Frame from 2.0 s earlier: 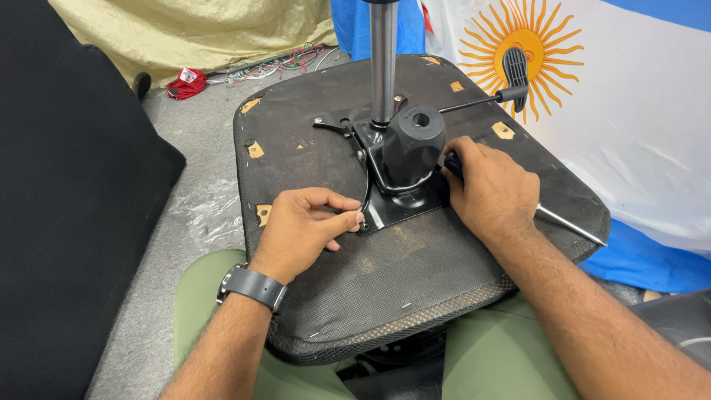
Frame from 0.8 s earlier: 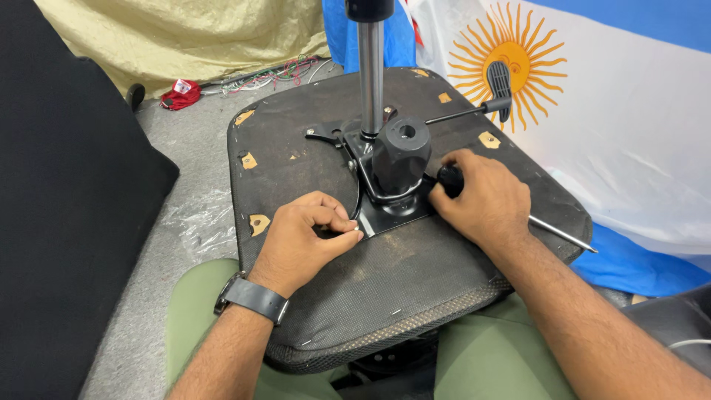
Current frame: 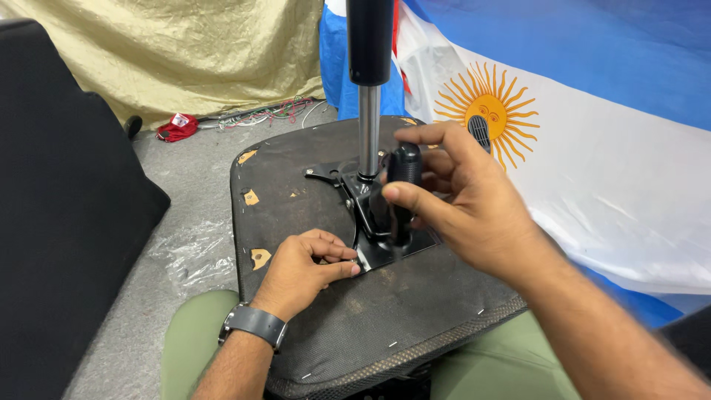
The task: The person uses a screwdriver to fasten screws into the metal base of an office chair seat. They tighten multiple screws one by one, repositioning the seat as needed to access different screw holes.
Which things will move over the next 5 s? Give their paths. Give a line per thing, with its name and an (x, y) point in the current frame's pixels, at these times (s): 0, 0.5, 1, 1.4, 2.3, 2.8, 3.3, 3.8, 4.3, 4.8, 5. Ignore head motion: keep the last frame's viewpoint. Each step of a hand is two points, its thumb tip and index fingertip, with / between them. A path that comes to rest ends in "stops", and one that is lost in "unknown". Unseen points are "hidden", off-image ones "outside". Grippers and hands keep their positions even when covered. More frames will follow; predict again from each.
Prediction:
black-handled screwdriver: (402, 209) (376, 191) (376, 185) (372, 184) (356, 194) (357, 198) (360, 201) (355, 200) (353, 196) (350, 198) (360, 202)
left hand: (356, 271)/(353, 258) (357, 273)/(355, 263) (358, 274)/(353, 265) (360, 276)/(355, 267) (361, 273)/(351, 269) (362, 276)/(357, 270) (358, 274)/(347, 274) stops
right hand: (390, 191)/(398, 140) (376, 173)/(393, 126) (377, 168)/(392, 120) (372, 166)/(386, 116) (341, 192)/(358, 148) (332, 186)/(364, 152) (341, 185)/(371, 148) (344, 184)/(371, 154) (346, 180)/(368, 151) (345, 182)/(368, 157) (331, 176)/(377, 151)

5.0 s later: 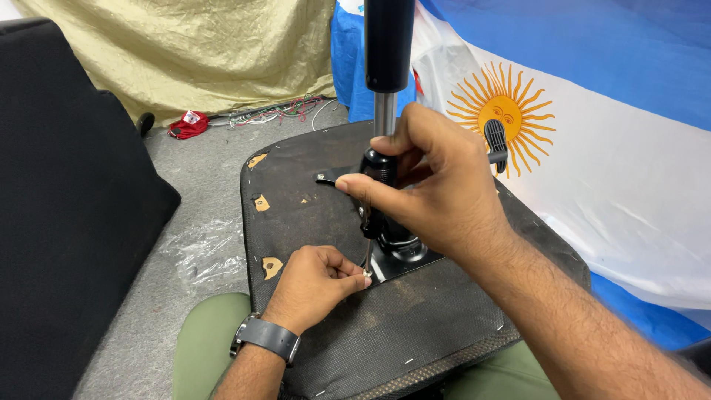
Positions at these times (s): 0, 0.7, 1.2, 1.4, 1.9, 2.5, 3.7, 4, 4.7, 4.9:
right hand: (343, 182)/(394, 156) (361, 179)/(392, 156) (360, 181)/(393, 157) (352, 182)/(400, 156) (349, 187)/(390, 158) (350, 186)/(385, 164) (349, 187)/(384, 158) (351, 183)/(376, 157) (352, 183)/(379, 155) (355, 184)/(372, 161)

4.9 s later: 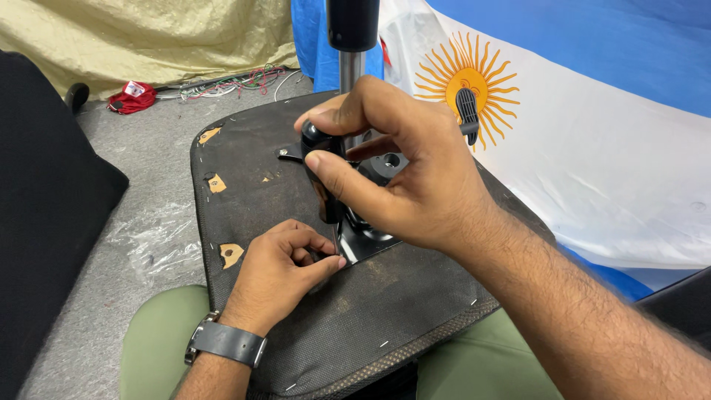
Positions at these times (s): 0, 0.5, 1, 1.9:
right hand: (317, 162)/(336, 135) (313, 162)/(334, 132) (296, 157)/(351, 127) (320, 162)/(341, 128)

